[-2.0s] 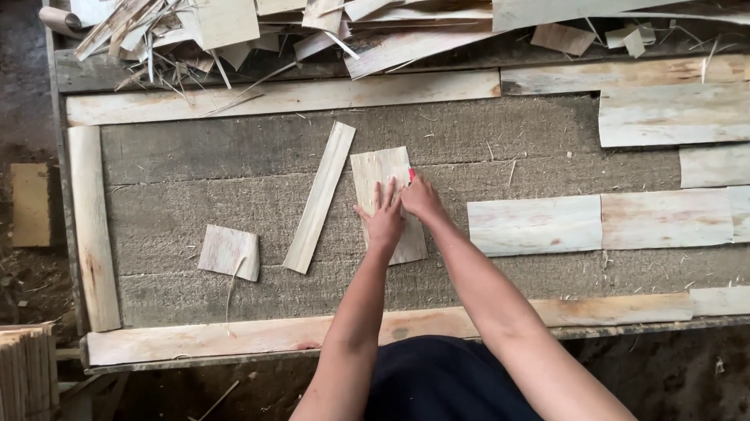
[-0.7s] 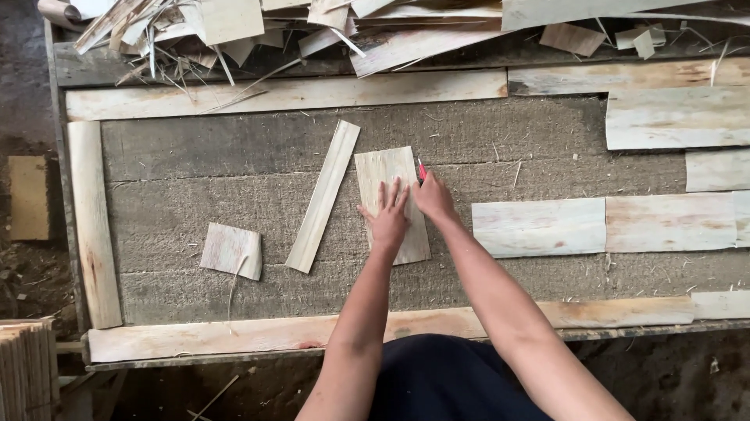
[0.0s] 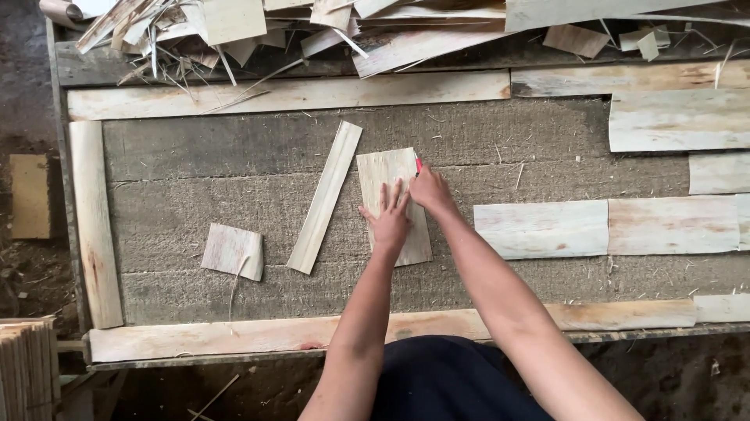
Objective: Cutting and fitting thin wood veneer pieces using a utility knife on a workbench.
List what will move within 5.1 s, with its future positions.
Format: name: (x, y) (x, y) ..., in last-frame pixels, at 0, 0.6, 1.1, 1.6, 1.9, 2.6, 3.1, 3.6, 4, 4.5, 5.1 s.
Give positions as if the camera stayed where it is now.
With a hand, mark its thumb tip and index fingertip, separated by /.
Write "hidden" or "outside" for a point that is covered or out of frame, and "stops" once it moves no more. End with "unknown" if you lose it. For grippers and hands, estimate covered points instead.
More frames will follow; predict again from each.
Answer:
red utility knife: (420, 168) (420, 180) (421, 186) (423, 198) (425, 206) (425, 212) (428, 233) (431, 251) (436, 271) (453, 285) (447, 244)
left hand: (409, 225)/(411, 190) (408, 227)/(410, 191) (406, 226)/(410, 191) (405, 221)/(412, 190) (401, 222)/(412, 189) (407, 235)/(413, 204) (410, 237)/(412, 203) (412, 237)/(412, 204) (412, 235)/(412, 203) (403, 237)/(390, 205) (385, 268)/(365, 247)
right hand: (409, 185)/(419, 182) (412, 193)/(422, 190) (413, 198)/(422, 196) (414, 210)/(424, 206) (413, 223)/(424, 217) (418, 227)/(426, 223) (419, 247)/(429, 242) (426, 264)/(431, 259) (425, 284)/(433, 279) (439, 294)/(443, 302) (437, 250)/(440, 254)

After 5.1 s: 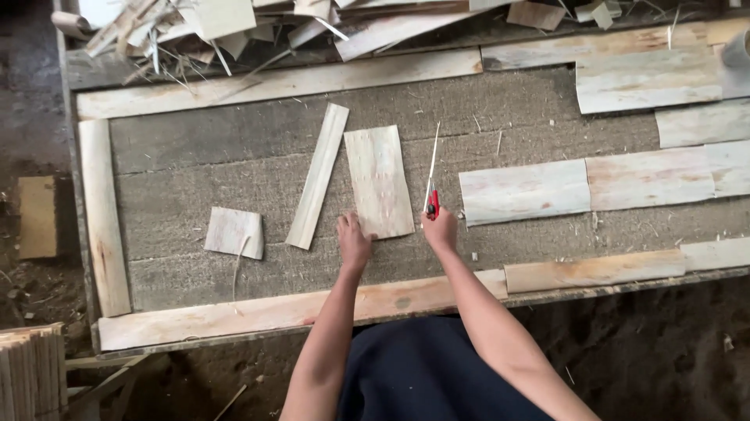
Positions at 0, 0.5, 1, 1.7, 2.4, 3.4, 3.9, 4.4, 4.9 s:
red utility knife: (434, 207) (422, 204) (418, 210) (411, 187) (405, 187) (410, 218) (418, 247) (446, 261) (486, 240)
long thin veneer sliver: (432, 167) (337, 164) (313, 154) (314, 161) stops
left hand: (376, 236)/(356, 216) (385, 210)/(378, 212) (358, 197)/(353, 181) (397, 216)/(394, 183) (394, 213)/(394, 182) (396, 211)/(394, 181) (400, 214)/(395, 181) (395, 215)/(358, 190) (376, 203)/(355, 193)
right hand: (424, 213)/(428, 218) (405, 214)/(414, 210) (400, 226)/(414, 223) (400, 195)/(410, 199) (393, 196)/(404, 199) (403, 228)/(411, 230) (407, 255)/(414, 261) (434, 259)/(438, 271) (477, 240)/(476, 245)

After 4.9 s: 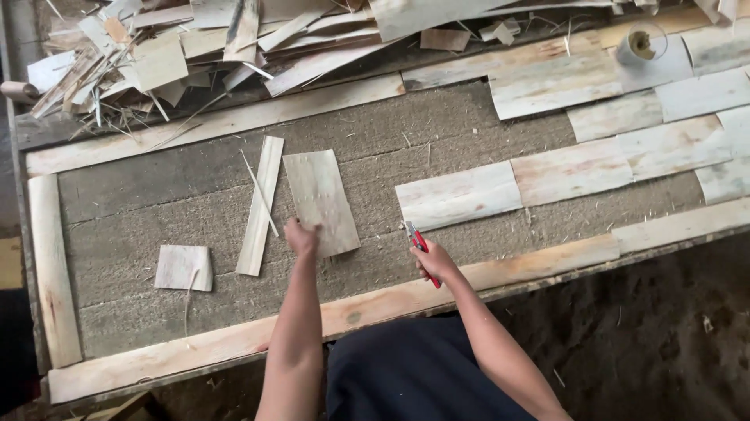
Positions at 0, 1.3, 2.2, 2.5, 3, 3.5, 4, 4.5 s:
red utility knife: (421, 249) (518, 127) (506, 91) (506, 91) (507, 94) (507, 95) (508, 95) (459, 149)
wide rectangular veneer sheet: (321, 203) (443, 139) (443, 106) (442, 107) (444, 110) stops
left hand: (322, 227)/(301, 220) (404, 153)/(380, 142) (424, 138)/(392, 109) (420, 143)/(393, 117) (418, 145)/(396, 121) (419, 145)/(397, 119) (421, 145)/(397, 116) (448, 173)/(433, 155)
right hand: (411, 250)/(413, 255) (503, 129)/(504, 127) (497, 95)/(495, 93) (498, 98)/(495, 96) (499, 100)/(495, 98) (498, 101)/(494, 99) (499, 101)/(495, 99) (439, 164)/(449, 161)

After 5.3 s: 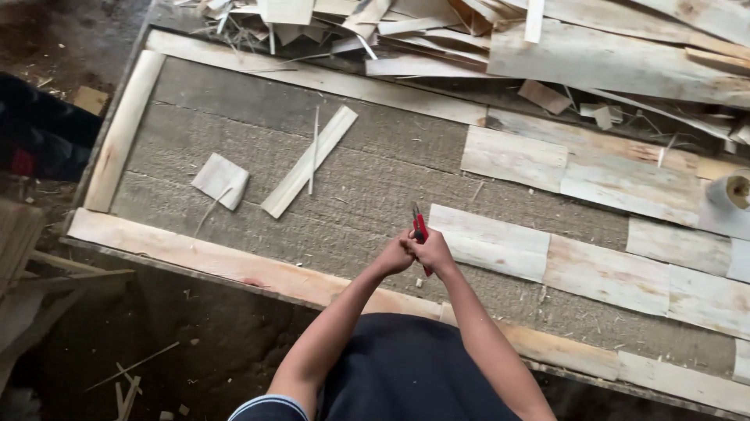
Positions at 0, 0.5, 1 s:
red utility knife: (421, 233) (384, 241) (372, 234)
left hand: (418, 251)/(420, 234) (264, 207)/(251, 191) (240, 206)/(228, 186)
right hand: (402, 239)/(409, 237) (366, 241)/(369, 241) (356, 236)/(359, 236)

